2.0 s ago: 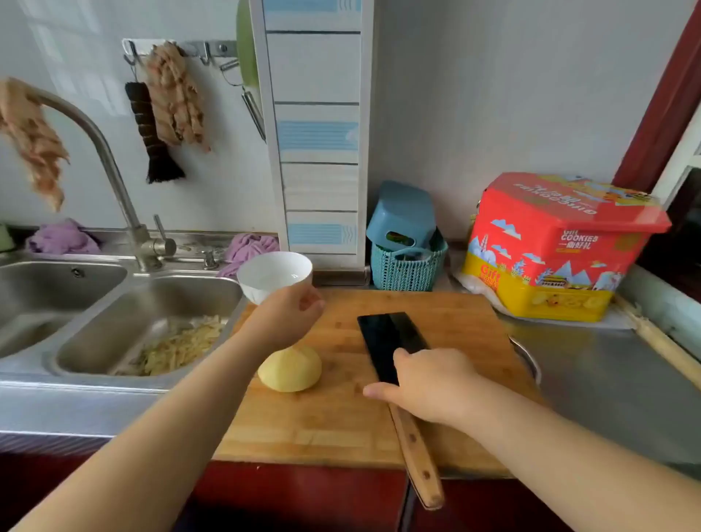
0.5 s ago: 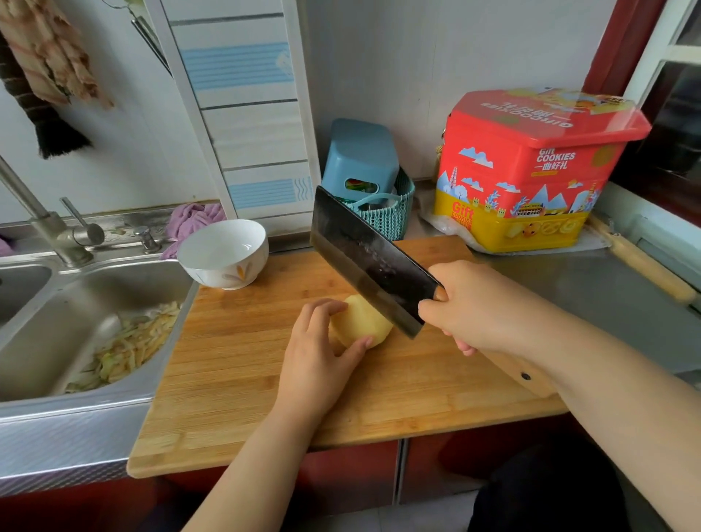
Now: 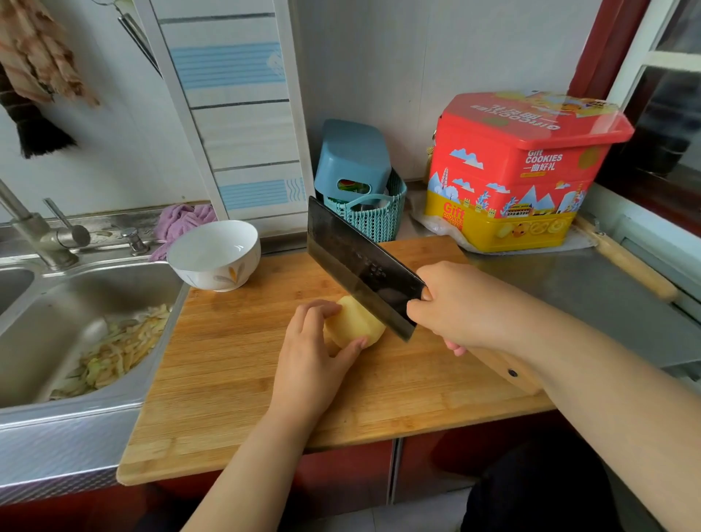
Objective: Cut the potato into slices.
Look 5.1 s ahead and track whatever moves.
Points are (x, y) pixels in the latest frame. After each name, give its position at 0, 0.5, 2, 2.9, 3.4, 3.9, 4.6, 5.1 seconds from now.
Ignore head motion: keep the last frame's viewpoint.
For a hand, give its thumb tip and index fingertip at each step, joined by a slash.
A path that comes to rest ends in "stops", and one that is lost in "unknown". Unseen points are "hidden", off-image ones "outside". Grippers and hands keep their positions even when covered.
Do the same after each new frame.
cleaver with wooden handle: (369, 274) (373, 275) (373, 301) (387, 334) (390, 328) (396, 333) (362, 317) (349, 314)
peeled potato: (354, 322) (354, 322) (344, 324) (327, 348) stops
round potato end piece: hidden hidden hidden (389, 302) (395, 300) (376, 288) (369, 286) (369, 286)
left hand: (364, 340)/(338, 305) (365, 340)/(337, 306) (368, 342)/(332, 297) (389, 310)/(403, 270) (386, 308)/(404, 284) (366, 293)/(387, 267) (335, 366)/(325, 319) (341, 353)/(325, 325)
right hand: (409, 299)/(421, 307) (415, 299)/(430, 310) (407, 318)/(417, 325) (407, 355)/(401, 321) (412, 350)/(403, 315) (434, 364)/(417, 331) (396, 325)/(410, 331) (378, 332)/(392, 336)

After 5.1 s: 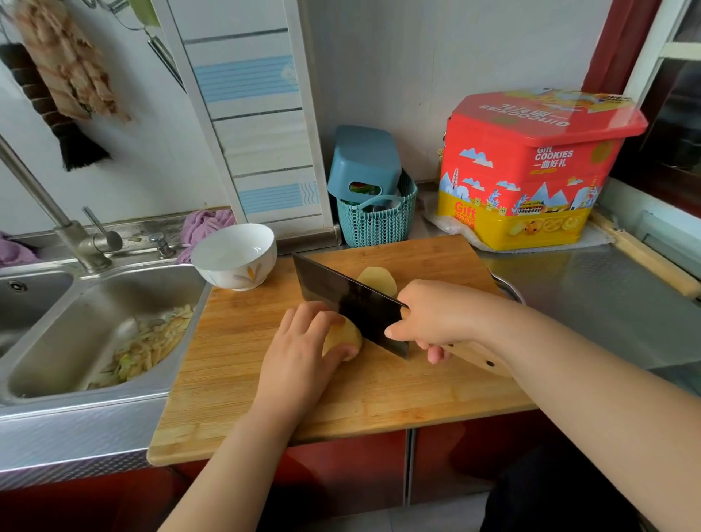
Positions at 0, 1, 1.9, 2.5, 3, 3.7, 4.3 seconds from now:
cleaver with wooden handle: (359, 308) (342, 294) (351, 304) (366, 322) (348, 308) (362, 298) (345, 310)
left hand: (352, 346)/(337, 321) (340, 318)/(342, 317) (339, 317)/(340, 318) (397, 273)/(349, 301) (413, 266)/(373, 293) (333, 320)/(327, 318) (339, 322)/(334, 320)
right hand: (387, 325)/(400, 330) (391, 304)/(395, 308) (395, 332)/(396, 337) (390, 331)/(394, 329) (386, 330)/(382, 321) (399, 311)/(406, 321) (388, 322)/(393, 330)

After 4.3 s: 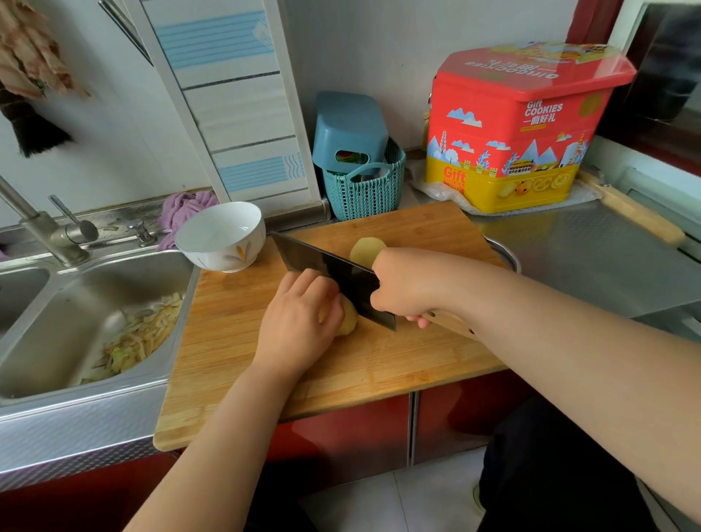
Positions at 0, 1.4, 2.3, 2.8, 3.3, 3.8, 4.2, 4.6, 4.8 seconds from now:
cleaver with wooden handle: (344, 280) (339, 277) (328, 264) (322, 269) (338, 268) (324, 259) (323, 261) (320, 270) (321, 270)
right hand: (388, 289)/(394, 296) (385, 296)/(390, 306) (374, 272)/(386, 288) (360, 290)/(367, 303) (379, 288)/(388, 301) (370, 275)/(380, 287) (366, 276)/(374, 288) (362, 292)/(371, 307) (365, 298)/(373, 314)

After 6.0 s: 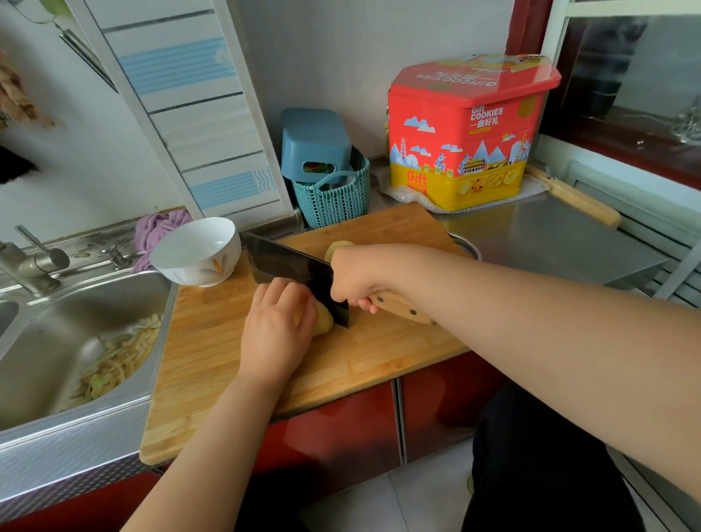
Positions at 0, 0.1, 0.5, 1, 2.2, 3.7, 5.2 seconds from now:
right hand: (345, 286)/(354, 303) (349, 289)/(355, 299) (348, 283)/(358, 298) (345, 275)/(351, 290) (342, 283)/(352, 302) (349, 301)/(358, 311) (339, 301)/(343, 313)

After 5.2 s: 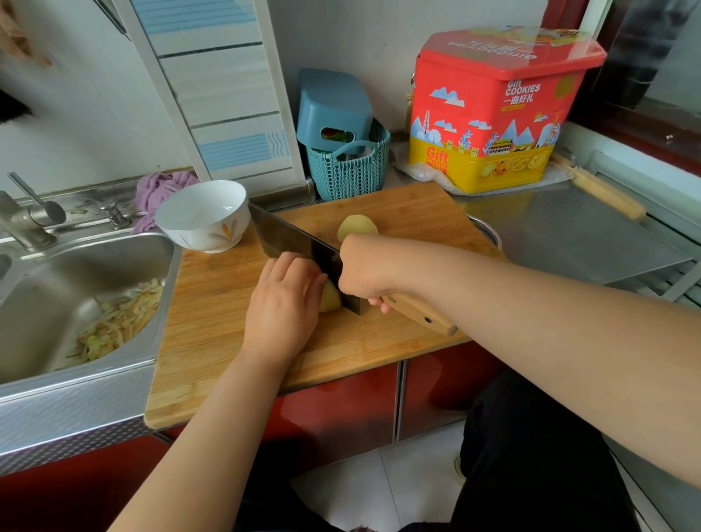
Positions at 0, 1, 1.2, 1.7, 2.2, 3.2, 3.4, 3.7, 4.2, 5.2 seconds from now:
cleaver with wooden handle: (313, 252) (308, 238) (308, 237) (309, 253) (320, 255) (318, 253) (310, 244) (310, 236) (303, 237) (322, 252)
right hand: (358, 276)/(363, 289) (357, 256)/(360, 271) (356, 254)/(359, 273) (353, 280)/(355, 289) (358, 277)/(368, 289) (358, 277)/(368, 289) (356, 266)/(362, 277) (352, 252)/(360, 264) (347, 251)/(353, 265) (363, 268)/(376, 286)

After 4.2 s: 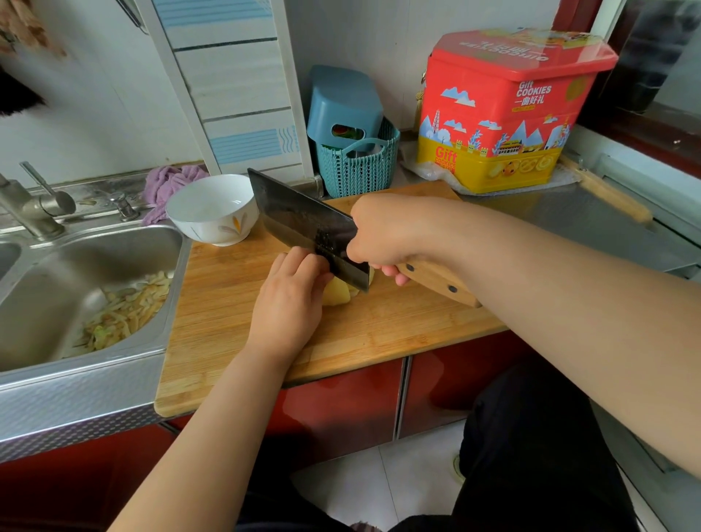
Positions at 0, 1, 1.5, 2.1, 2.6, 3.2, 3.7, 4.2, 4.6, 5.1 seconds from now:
cleaver with wooden handle: (315, 230) (334, 246) (318, 231) (311, 232) (311, 247) (316, 229) (312, 230) (307, 234) (307, 236) (310, 248)
right hand: (359, 245)/(363, 259) (373, 263)/(386, 281) (362, 249)/(368, 265) (360, 257)/(361, 271) (352, 274)/(358, 288) (360, 247)/(371, 262) (356, 250)/(360, 265) (352, 252)/(357, 271) (346, 258)/(353, 275) (354, 275)/(360, 287)

